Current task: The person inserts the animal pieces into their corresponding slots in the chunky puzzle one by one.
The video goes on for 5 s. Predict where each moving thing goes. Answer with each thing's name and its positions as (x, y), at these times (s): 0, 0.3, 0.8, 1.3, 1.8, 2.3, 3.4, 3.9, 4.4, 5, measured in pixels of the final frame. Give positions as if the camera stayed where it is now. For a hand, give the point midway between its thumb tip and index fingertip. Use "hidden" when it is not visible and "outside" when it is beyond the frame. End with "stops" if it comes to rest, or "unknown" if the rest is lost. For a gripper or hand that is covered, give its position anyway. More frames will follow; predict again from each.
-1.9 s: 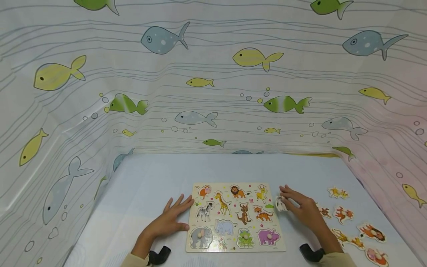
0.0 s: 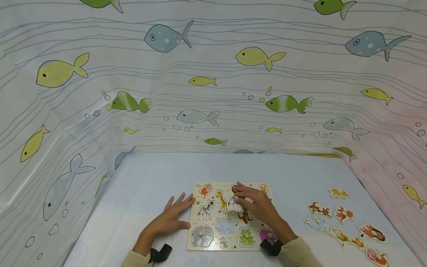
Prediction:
zebra puzzle piece: (235, 203) (225, 204) (214, 206) (208, 208) (205, 211) stops
right hand: (231, 199) (221, 199) (211, 200) (205, 202) (200, 206) (199, 208) (198, 208) (198, 208) (209, 204) (262, 198)

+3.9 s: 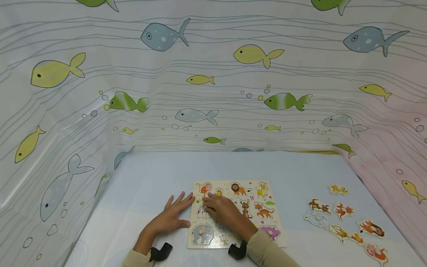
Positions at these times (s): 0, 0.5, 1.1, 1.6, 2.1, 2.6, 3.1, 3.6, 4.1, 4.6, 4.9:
brown kangaroo puzzle piece: (319, 206) (319, 206) (319, 206) (319, 206) (319, 206) (317, 205) (317, 205) (316, 199) (302, 200) (281, 203) (267, 205)
right hand: (198, 207) (209, 202) (261, 196) (297, 197) (321, 202) (318, 204) (317, 205) (316, 198) (301, 197) (277, 199) (263, 199)

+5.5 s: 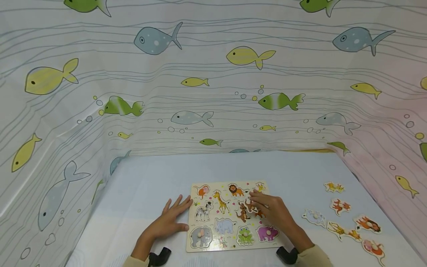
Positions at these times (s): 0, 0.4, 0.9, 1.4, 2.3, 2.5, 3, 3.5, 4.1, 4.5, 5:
brown kangaroo puzzle piece: (253, 207) (246, 209) stops
right hand: (247, 202) (241, 204) (238, 210) (237, 212) (236, 212) (236, 212) (237, 212) (243, 205) (282, 205) (305, 209) (310, 215)

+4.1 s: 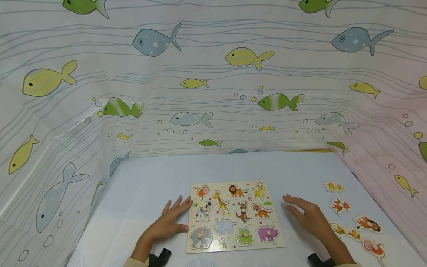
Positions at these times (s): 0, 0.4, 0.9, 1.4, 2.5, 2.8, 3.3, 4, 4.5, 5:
pale blue rhino puzzle piece: (314, 217) (314, 217) (311, 217) (311, 217) (311, 218) (311, 215) (307, 214) (282, 211) (263, 212) (244, 215)
right hand: (282, 205) (305, 209) (310, 216) (308, 217) (310, 217) (309, 213) (302, 213) (277, 212) (259, 212) (239, 213)

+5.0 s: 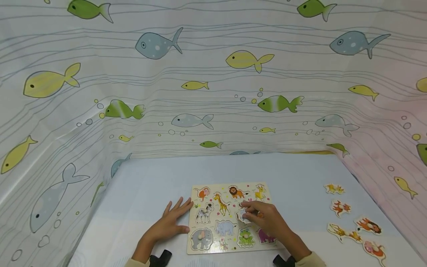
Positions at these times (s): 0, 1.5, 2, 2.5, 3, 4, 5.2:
pale blue rhino puzzle piece: (245, 216) (223, 226) stops
right hand: (239, 214) (214, 227) (214, 230) (220, 226) (275, 213) (342, 221) (344, 229)

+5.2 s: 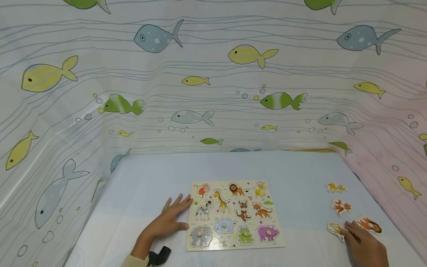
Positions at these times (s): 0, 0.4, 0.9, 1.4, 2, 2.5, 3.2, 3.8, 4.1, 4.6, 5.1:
yellow giraffe puzzle piece: (342, 232) (336, 226) (317, 210) (287, 200) (268, 195) (254, 194) (232, 198) (224, 204) stops
right hand: (344, 229) (337, 220) (314, 204) (283, 193) (263, 190) (246, 188) (224, 194) (216, 200) (214, 202) stops

